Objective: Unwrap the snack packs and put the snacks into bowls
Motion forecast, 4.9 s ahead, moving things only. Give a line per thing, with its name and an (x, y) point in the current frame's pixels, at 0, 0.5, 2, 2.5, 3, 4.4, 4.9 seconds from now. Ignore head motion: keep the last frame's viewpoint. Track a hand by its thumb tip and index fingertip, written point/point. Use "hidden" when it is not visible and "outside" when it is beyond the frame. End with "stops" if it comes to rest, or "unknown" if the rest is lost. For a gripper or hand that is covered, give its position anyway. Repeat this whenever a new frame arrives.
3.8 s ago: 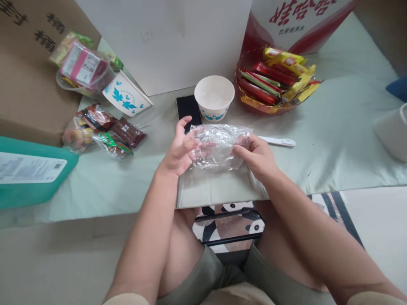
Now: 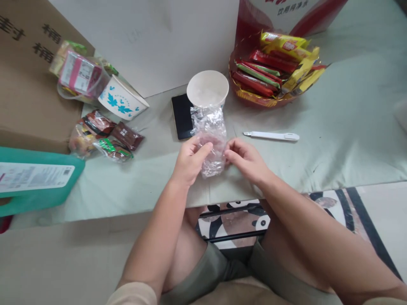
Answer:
clear plastic wrap: (210, 141) (224, 164) hidden hidden hidden hidden hidden
brown snack packs: (127, 136) (127, 136) (127, 141) (133, 146) (222, 154) (198, 126) (222, 154)
clear plastic wrap: hidden hidden hidden hidden (217, 148) (197, 124) (222, 153)
white utility knife: (272, 136) (272, 136) (272, 136) (272, 136) (272, 136) (225, 150) (258, 134)
left hand: (217, 143)/(215, 141) (208, 151)/(216, 157) (178, 159)/(176, 158) unknown
right hand: (219, 154)/(224, 155) (231, 146)/(230, 149) (136, 151)/(114, 146) (130, 158)/(113, 136) unknown

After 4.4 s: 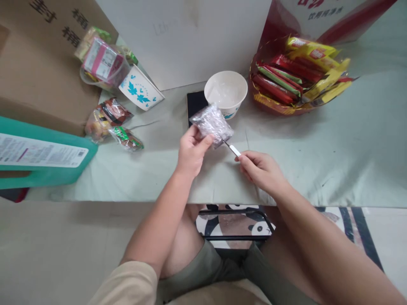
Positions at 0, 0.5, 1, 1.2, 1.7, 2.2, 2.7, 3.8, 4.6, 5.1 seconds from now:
brown snack packs: (212, 125) (231, 156) (233, 166) (234, 162) (233, 159) (241, 156) (249, 151) (236, 163) (224, 157) (237, 160)
clear plastic wrap: (212, 124) (232, 155) (234, 164) (234, 161) (236, 158) (249, 155) (251, 149) (243, 153) (227, 152) (236, 163)
white utility knife: (236, 152) (270, 140) (284, 147) stops
left hand: (216, 135)/(210, 124) (237, 158)/(225, 144) (221, 169)/(235, 151) (226, 166)/(233, 151) (234, 166)/(234, 157) (232, 153)/(232, 157) (225, 147)/(220, 142) (222, 148)/(219, 155) (201, 117)/(197, 137) (250, 141)/(241, 158)
right hand: (239, 155)/(237, 165) (275, 142)/(273, 140) (234, 171)/(231, 154) (234, 170)/(231, 150) (246, 156)/(244, 159) (270, 145)/(268, 147) (282, 151)/(280, 139) (251, 164)/(240, 159) (233, 168)/(227, 144) (230, 156)/(230, 152)

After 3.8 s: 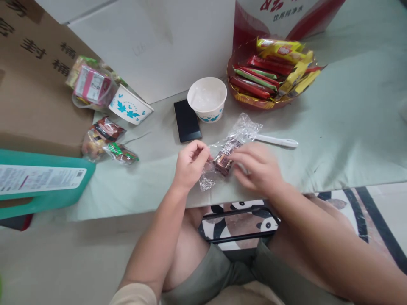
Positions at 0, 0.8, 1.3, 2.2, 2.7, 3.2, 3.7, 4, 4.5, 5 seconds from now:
brown snack packs: (225, 161) (214, 157) (225, 157) (229, 145) (228, 149) (215, 167) (261, 122) (266, 66) stops
clear plastic wrap: (229, 151) (214, 152) (220, 161) (219, 155) (191, 137) (170, 158) (151, 149) (134, 155) (159, 154) (176, 151)
left hand: (209, 149)/(207, 156) (180, 123)/(181, 142) (221, 139)/(219, 155) (215, 140)/(214, 140) (161, 107)/(168, 130) (93, 121)/(123, 174) (80, 108)/(105, 135) (76, 114)/(100, 138) (125, 124)/(128, 141) (130, 128)/(132, 139)
right hand: (238, 160)/(227, 157) (223, 167)/(215, 144) (216, 155)/(218, 152) (221, 161)/(230, 130) (241, 146)/(228, 139) (213, 163)/(206, 155) (241, 118)/(248, 104) (263, 40)/outside (196, 191)/(198, 191) (227, 178)/(223, 182)

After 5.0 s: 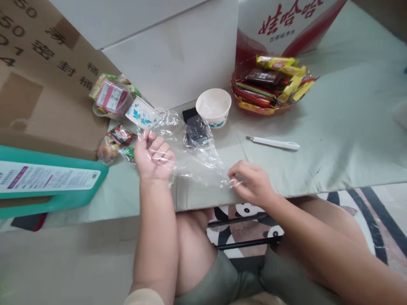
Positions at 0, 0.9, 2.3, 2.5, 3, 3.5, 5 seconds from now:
clear plastic wrap: (188, 151) (230, 191) (232, 190) (229, 185) (227, 186) (229, 185) (226, 191)
left hand: (147, 132)/(151, 140) (199, 173)/(193, 186) (205, 176)/(199, 175) (192, 169)/(197, 176) (180, 166)/(187, 170) (214, 222)/(208, 204) (186, 185)/(187, 191)
right hand: (234, 176)/(230, 180) (254, 170)/(247, 158) (263, 163)/(259, 152) (263, 163)/(260, 151) (266, 159)/(263, 148) (263, 156)/(262, 146) (266, 188)/(267, 183)

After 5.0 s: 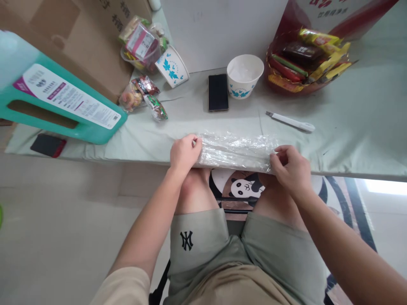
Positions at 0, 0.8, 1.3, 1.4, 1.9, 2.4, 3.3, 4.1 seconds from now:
clear plastic wrap: (235, 152) (238, 155) (284, 217) (278, 217) (266, 216) (245, 190) (242, 189) (245, 185)
left hand: (199, 141)/(199, 147) (194, 140)/(196, 145) (254, 208)/(261, 180) (249, 190)/(251, 187) (237, 183)/(239, 187) (234, 184)/(233, 180) (235, 183)/(235, 176) (227, 185)/(230, 179)
right hand: (272, 156)/(273, 153) (239, 172)/(236, 175) (279, 186)/(281, 188) (275, 187)/(280, 188) (277, 186)/(272, 184) (257, 184)/(261, 171) (244, 190)/(244, 191) (253, 184)/(256, 173)

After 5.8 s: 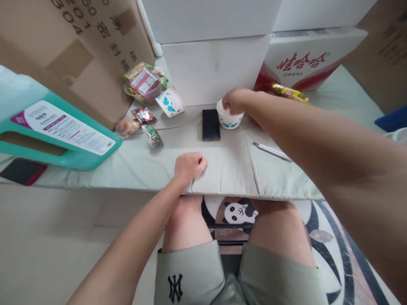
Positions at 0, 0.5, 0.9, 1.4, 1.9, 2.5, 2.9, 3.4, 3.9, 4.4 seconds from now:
white utility knife: (272, 152) (272, 152) (272, 152) (272, 152) (272, 152) (272, 152) (265, 150) (253, 146) (249, 149) (268, 145)
green snack pack in plastic wrap: (153, 136) (153, 136) (154, 138) (216, 147) (230, 160) (244, 146) (232, 134) (236, 145) stops
left hand: (202, 159)/(200, 165) (203, 159)/(202, 164) (203, 162)/(203, 165) (202, 160)/(204, 161) (208, 156)/(202, 163) (243, 155)/(241, 139) (238, 138)/(223, 125) (234, 146)/(232, 137) (233, 142)/(231, 137) (235, 142)/(231, 140)
right hand: (215, 101)/(226, 107) (216, 91)/(216, 96) (146, 139)/(148, 124) (208, 149)/(216, 133) (231, 157)/(234, 149) (253, 144)/(248, 138) (265, 153)/(265, 150) (251, 148)/(248, 157) (248, 154)/(241, 142) (265, 150)/(263, 138)

